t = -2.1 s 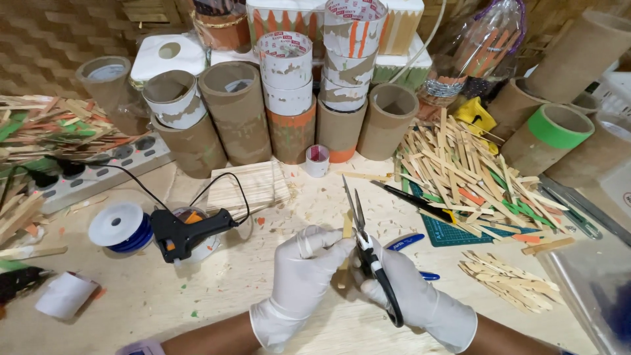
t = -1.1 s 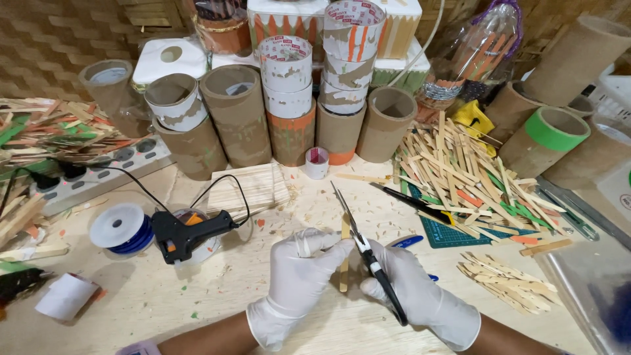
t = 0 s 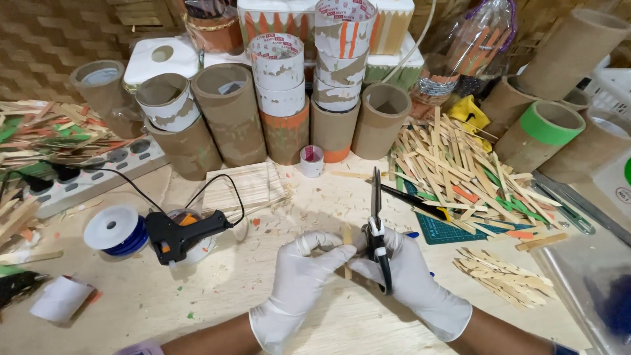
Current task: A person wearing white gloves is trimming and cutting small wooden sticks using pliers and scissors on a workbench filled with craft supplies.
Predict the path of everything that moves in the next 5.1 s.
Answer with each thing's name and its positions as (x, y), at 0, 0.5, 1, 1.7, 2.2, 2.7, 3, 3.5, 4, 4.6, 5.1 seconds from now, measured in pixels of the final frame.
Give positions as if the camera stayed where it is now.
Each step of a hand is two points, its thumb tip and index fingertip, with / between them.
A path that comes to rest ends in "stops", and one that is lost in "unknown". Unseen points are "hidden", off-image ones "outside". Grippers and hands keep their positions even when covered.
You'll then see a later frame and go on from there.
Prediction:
black and white scissors: (377, 231) (370, 229) (382, 214) (413, 190) (391, 210) (353, 241) (352, 240) (357, 240) (353, 241) (351, 240) (363, 227)
wooden craft stick: (348, 251) (345, 251) (355, 238) (338, 228) (343, 258) (332, 243) (332, 244) (332, 246) (332, 249) (333, 248) (326, 241)
left hand: (351, 249)/(344, 243) (334, 228)/(335, 230) (328, 222)/(327, 207) (339, 232)/(337, 224) (353, 253)/(358, 246) (335, 233)/(330, 219) (332, 232)/(329, 216) (333, 233)/(328, 217) (334, 234)/(332, 217) (334, 235)/(329, 218) (329, 229)/(327, 221)
right hand: (352, 264)/(357, 252) (348, 266)/(355, 250) (356, 248)/(363, 236) (372, 218)/(381, 212) (363, 233)/(372, 226) (356, 287)/(363, 271) (354, 286)/(361, 275) (353, 279)/(352, 266) (354, 285)/(357, 273) (348, 276)/(357, 272) (354, 263)/(365, 267)

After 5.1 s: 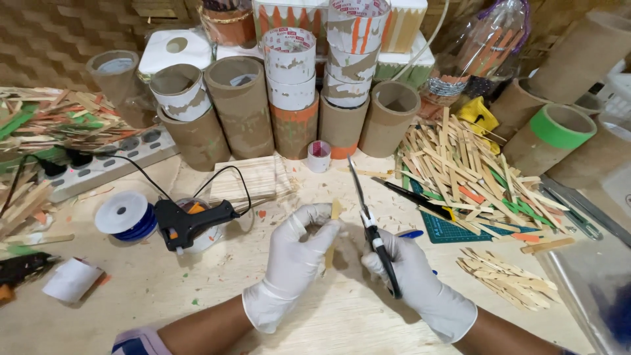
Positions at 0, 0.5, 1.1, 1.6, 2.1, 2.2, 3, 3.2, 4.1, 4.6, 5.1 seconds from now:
black and white scissors: (370, 223) (368, 223) (360, 243) (360, 247) (362, 249) (363, 248) (406, 196) (417, 195) (381, 213) (357, 238) (360, 239)
wooden craft stick: (332, 235) (314, 223) (332, 249) (334, 253) (338, 255) (340, 255) (361, 245) (375, 254) (333, 178) (336, 188) (341, 186)
left hand: (336, 223)/(334, 215) (309, 208)/(332, 210) (341, 227)/(345, 252) (342, 230)/(347, 252) (345, 234)/(349, 252) (346, 235)/(351, 254) (369, 265)/(367, 272) (378, 276)/(371, 288) (336, 210)/(335, 212) (335, 226)/(334, 218) (339, 229)/(335, 218)
right hand: (359, 258)/(370, 263) (359, 255)/(375, 259) (353, 287)/(364, 281) (360, 290)/(364, 282) (367, 288)/(373, 282) (365, 288)/(366, 277) (371, 236)/(374, 229) (372, 238)/(387, 226) (361, 250)/(356, 246) (355, 280)/(350, 255) (360, 284)/(367, 269)

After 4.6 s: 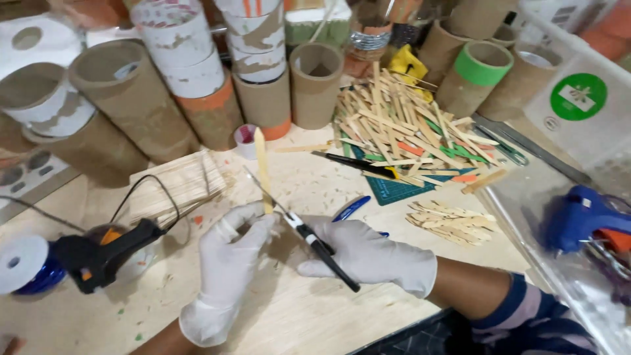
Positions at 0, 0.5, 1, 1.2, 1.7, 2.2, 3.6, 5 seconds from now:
black and white scissors: (297, 224) (299, 225) (300, 223) (301, 223) (300, 227) (301, 236) (304, 234) (299, 238)
wooden craft stick: (264, 176) (269, 173) (282, 170) (280, 172) (276, 175) (273, 177) (272, 179) (272, 184)
left hand: (272, 217)/(270, 209) (275, 220)/(271, 208) (273, 218)/(278, 211) (273, 217)/(273, 209) (274, 224)/(277, 221) (274, 230)/(277, 230) stops
right hand: (301, 269)/(294, 243) (307, 272)/(312, 254) (306, 270)/(314, 264) (306, 269)/(314, 263) (302, 276)/(319, 260) (307, 282)/(315, 264) (318, 280)/(319, 270) (302, 291)/(316, 264)

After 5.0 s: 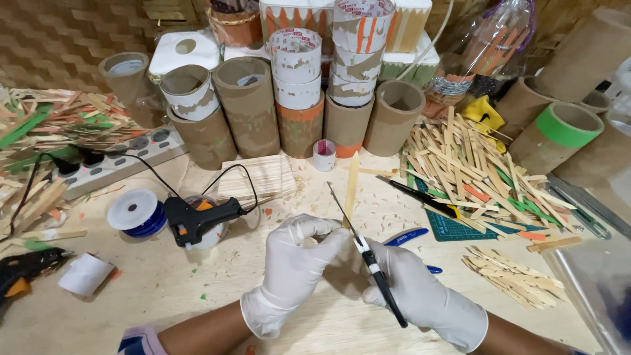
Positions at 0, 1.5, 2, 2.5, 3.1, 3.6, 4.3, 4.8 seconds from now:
black and white scissors: (363, 247) (362, 244) (364, 246) (367, 240) (365, 244) (365, 243) (370, 229) (363, 235)
wooden craft stick: (351, 192) (345, 217) (345, 220) (342, 213) (346, 220) (346, 224) (343, 229) (339, 233)
left hand: (344, 232)/(343, 232) (342, 228)/(344, 228) (348, 227)/(340, 263) (337, 225)/(338, 216) (343, 230)/(345, 223) (345, 232)/(346, 229) (344, 232)/(345, 229) (340, 222)/(340, 217)
right hand: (362, 293)/(371, 276) (353, 287)/(361, 274) (366, 286)/(362, 274) (365, 281)/(374, 272) (362, 286)/(378, 275) (374, 295)/(375, 278) (366, 267)/(374, 263) (369, 281)/(373, 268)

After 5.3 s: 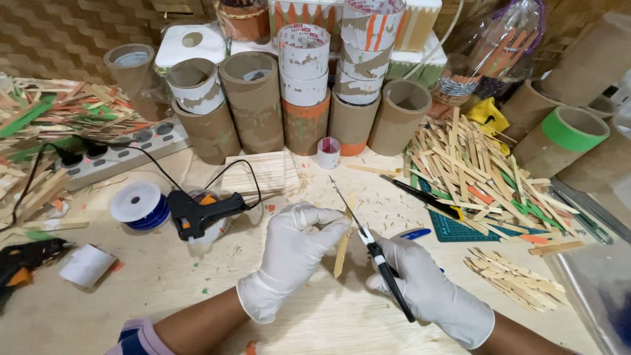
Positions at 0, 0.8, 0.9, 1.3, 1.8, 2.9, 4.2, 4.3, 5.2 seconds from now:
black and white scissors: (368, 239) (370, 233) (370, 235) (368, 240) (368, 239) (395, 220) (396, 222) (389, 224) (368, 239)
wooden craft stick: (344, 237) (338, 235) (341, 239) (342, 241) (344, 241) (357, 243) (330, 172) (333, 169) (367, 185)
left hand: (345, 225)/(347, 227) (342, 217)/(341, 208) (346, 222)/(347, 213) (348, 225)/(349, 221) (349, 227)/(350, 227) (345, 245)/(345, 244) (340, 209)/(327, 180) (342, 209)/(332, 196) (352, 226)/(348, 216)
right hand: (369, 280)/(379, 268) (375, 273)/(375, 270) (375, 277)/(376, 272) (370, 281)/(373, 275) (375, 278)/(387, 274) (367, 250)/(380, 235) (373, 252)/(376, 235) (370, 254)/(373, 246) (362, 278)/(366, 265)

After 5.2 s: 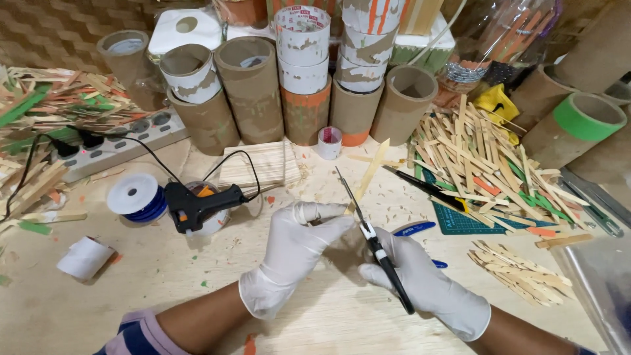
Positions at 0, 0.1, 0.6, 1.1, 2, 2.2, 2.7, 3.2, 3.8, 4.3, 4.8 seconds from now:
wooden craft stick: (368, 177) (369, 178) (367, 179) (367, 180) (344, 164) (362, 175) (367, 185) (366, 186) (344, 173) (354, 193) (350, 209)
left hand: (352, 220)/(348, 210) (351, 222)/(348, 213) (350, 222)/(350, 216) (356, 224)/(356, 242) (334, 205)/(333, 200) (345, 216)/(348, 209) (351, 224)/(351, 228) (350, 224)/(351, 229) (332, 208)/(330, 205) (352, 219)/(344, 205) (351, 223)/(351, 218)
right hand: (363, 273)/(366, 260) (361, 273)/(364, 259) (359, 271)/(367, 257) (359, 267)/(360, 257) (365, 272)/(368, 260) (372, 273)/(375, 262) (369, 279)/(374, 264) (366, 283)/(376, 264) (371, 261)/(382, 251) (365, 265)/(368, 254) (363, 274)/(360, 255)

